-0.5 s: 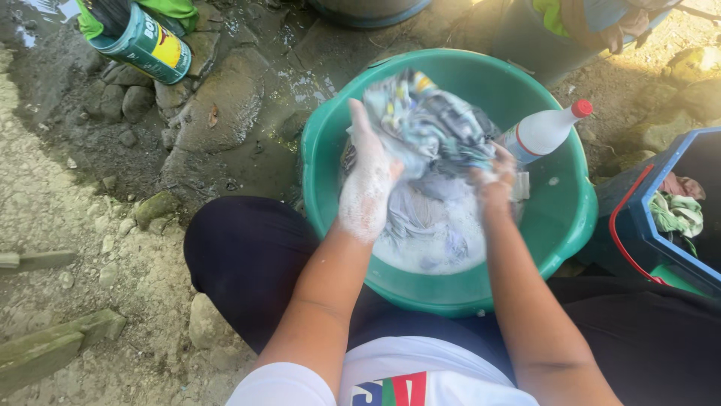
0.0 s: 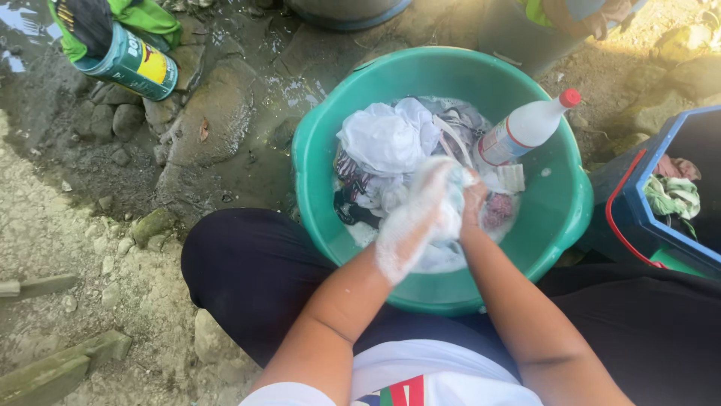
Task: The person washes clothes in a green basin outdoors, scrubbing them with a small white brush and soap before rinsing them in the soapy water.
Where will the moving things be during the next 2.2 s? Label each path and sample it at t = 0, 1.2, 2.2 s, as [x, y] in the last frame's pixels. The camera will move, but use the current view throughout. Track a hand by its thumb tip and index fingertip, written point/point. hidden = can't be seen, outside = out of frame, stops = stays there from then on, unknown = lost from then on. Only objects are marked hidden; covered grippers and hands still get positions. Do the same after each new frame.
blue-gray patterned garment: [448, 194] [407, 146] [470, 153]
left hand: [458, 170]/[469, 161] [347, 114]/[382, 99] [388, 143]/[411, 124]
right hand: [463, 163]/[457, 163] [445, 173]/[457, 127] [570, 133]/[568, 139]

